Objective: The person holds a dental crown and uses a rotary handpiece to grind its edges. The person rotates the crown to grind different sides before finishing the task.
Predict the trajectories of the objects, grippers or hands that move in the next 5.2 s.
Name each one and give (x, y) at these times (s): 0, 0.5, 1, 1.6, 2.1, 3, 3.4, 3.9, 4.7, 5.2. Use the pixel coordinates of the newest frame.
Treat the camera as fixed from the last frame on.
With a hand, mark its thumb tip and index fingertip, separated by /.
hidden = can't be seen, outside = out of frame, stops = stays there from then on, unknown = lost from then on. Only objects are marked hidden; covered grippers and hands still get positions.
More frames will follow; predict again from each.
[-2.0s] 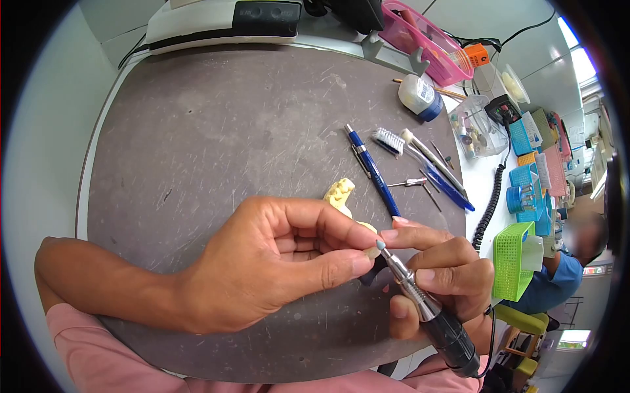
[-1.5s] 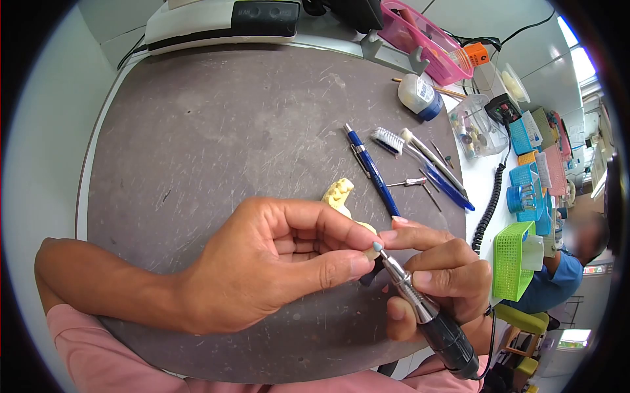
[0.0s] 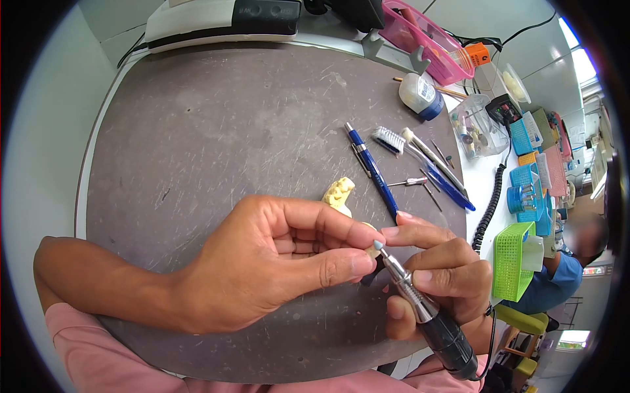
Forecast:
ivory dental crown: (373, 251) (374, 250) (375, 250) (374, 250) (373, 250) (360, 221) (366, 224) stops
black and silver rotary handpiece: (431, 316) (430, 318) (434, 312) (428, 318) (431, 316) (436, 282) (444, 282) (445, 285) (436, 291) (435, 291)
left hand: (359, 264)/(369, 241) (360, 265)/(369, 241) (360, 265)/(367, 241) (359, 265)/(369, 242) (362, 264)/(367, 241) (354, 232)/(361, 213) (355, 235)/(364, 215) (353, 241)/(361, 222) stops
right hand: (373, 301)/(420, 272) (373, 301)/(419, 275) (376, 298)/(424, 268) (372, 301)/(419, 274) (375, 302)/(420, 274) (379, 256)/(406, 219) (393, 272)/(425, 224) (383, 269)/(432, 239) (378, 276)/(421, 248) (374, 276)/(418, 250)

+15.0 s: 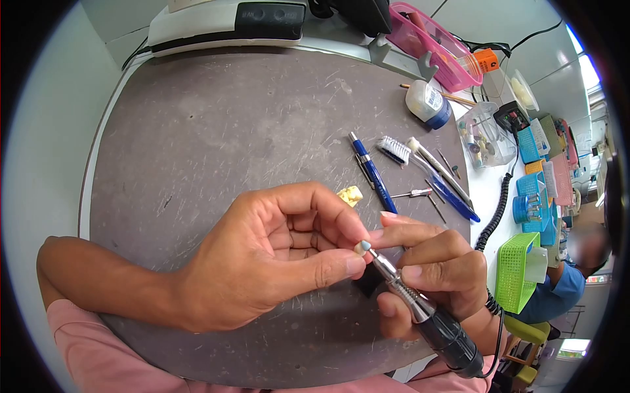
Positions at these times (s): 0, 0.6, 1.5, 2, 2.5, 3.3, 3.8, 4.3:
left hand: (351, 264)/(353, 233) (353, 265)/(355, 235) (353, 263)/(360, 237) (354, 260)/(364, 242) (353, 261)/(363, 242) (354, 263)/(362, 241) (353, 254)/(361, 234) unknown
right hand: (365, 298)/(411, 272) (370, 297)/(416, 270) (378, 298)/(426, 266) (372, 296)/(417, 270) (372, 295)/(418, 268) (370, 297)/(413, 272) (377, 293)/(418, 264) (373, 295)/(415, 267)

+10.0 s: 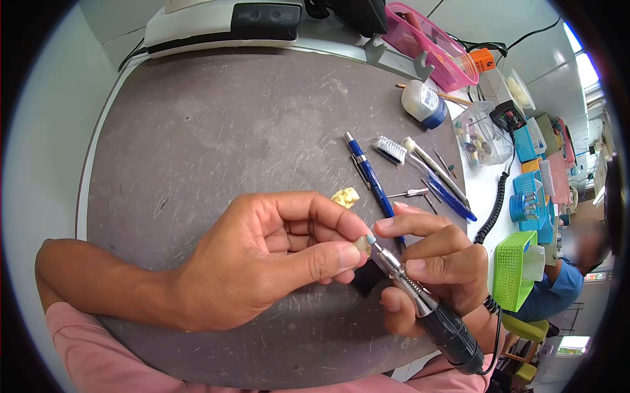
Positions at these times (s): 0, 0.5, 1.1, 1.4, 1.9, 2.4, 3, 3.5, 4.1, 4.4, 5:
ivory dental crown: (362, 244) (362, 243) (363, 249) (364, 249) (367, 257) (365, 261) (367, 264) (370, 265) (366, 259) (364, 248) (366, 249)
black and silver rotary handpiece: (431, 309) (427, 313) (427, 312) (428, 310) (454, 275) (436, 290) (433, 290) (435, 290) (438, 286) (468, 300) (436, 310)
left hand: (349, 252)/(358, 234) (350, 252)/(360, 234) (351, 261)/(357, 242) (349, 261)/(357, 241) (352, 261)/(358, 240) (351, 257)/(358, 243) (355, 258)/(361, 246) (354, 263)/(358, 249) (350, 271)/(362, 245) (351, 264)/(362, 242) (356, 262)/(362, 240)
right hand: (371, 294)/(413, 266) (370, 295)/(411, 268) (367, 296)/(411, 270) (367, 294)/(409, 268) (387, 261)/(412, 228) (363, 267)/(397, 256) (362, 269)/(392, 256) (363, 267)/(392, 255) (370, 263)/(397, 246) (427, 276)/(417, 235) (378, 300)/(417, 266)

